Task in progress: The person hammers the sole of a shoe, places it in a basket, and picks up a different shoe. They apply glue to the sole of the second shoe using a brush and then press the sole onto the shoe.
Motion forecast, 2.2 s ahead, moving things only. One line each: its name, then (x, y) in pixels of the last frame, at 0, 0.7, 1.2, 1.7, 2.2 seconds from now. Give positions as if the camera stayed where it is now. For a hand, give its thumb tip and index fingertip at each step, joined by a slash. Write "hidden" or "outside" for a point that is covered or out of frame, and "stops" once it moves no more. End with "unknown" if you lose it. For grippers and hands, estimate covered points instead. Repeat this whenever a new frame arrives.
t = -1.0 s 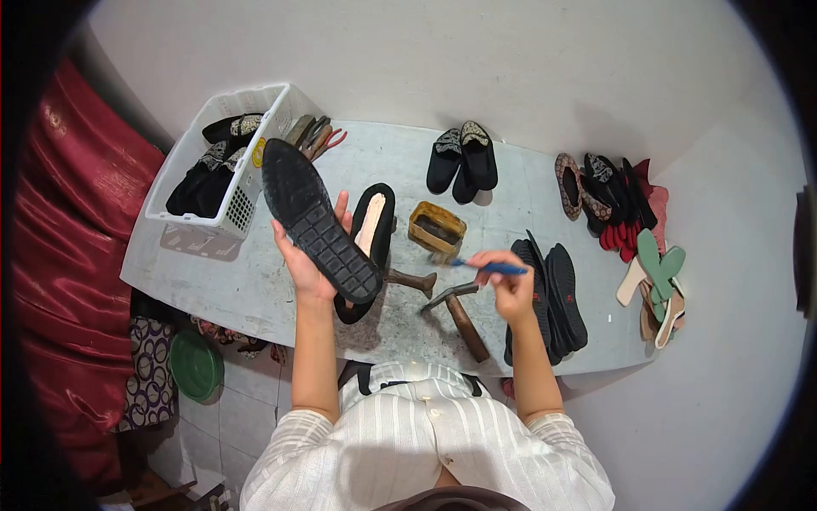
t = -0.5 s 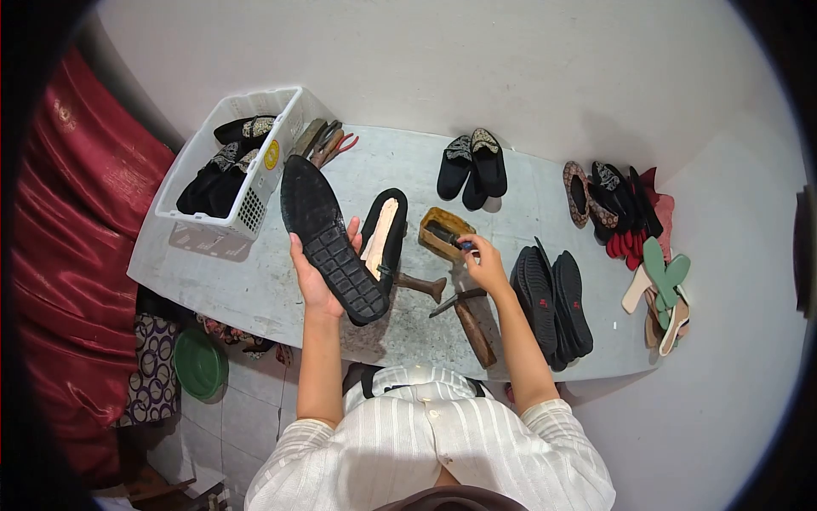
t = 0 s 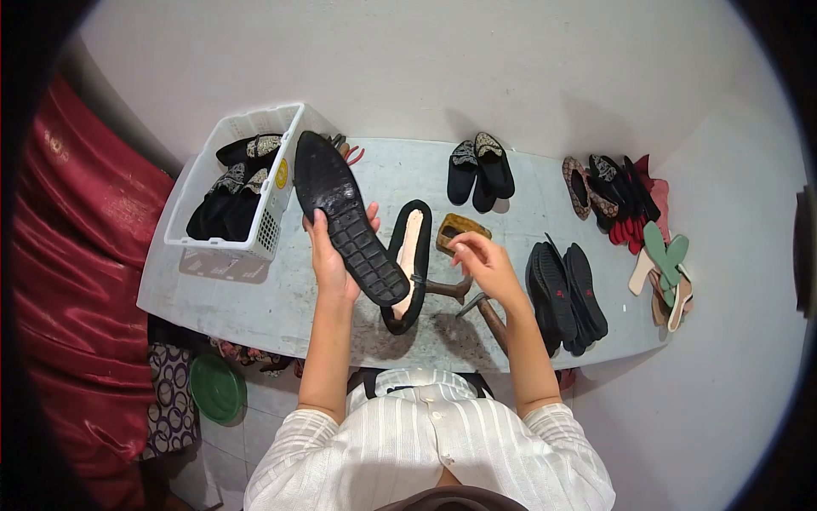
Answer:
black rubber shoe sole: (347, 221) (402, 272) (405, 271) stops
left hand: (316, 212)/(326, 197) (369, 267)/(381, 262) (380, 281)/(393, 258) (385, 276)/(380, 251) (400, 251)/(396, 224)
right hand: (457, 248)/(451, 243) (425, 226)/(409, 202) (423, 232)/(439, 208) (420, 236)/(436, 215) (421, 244)/(434, 220)

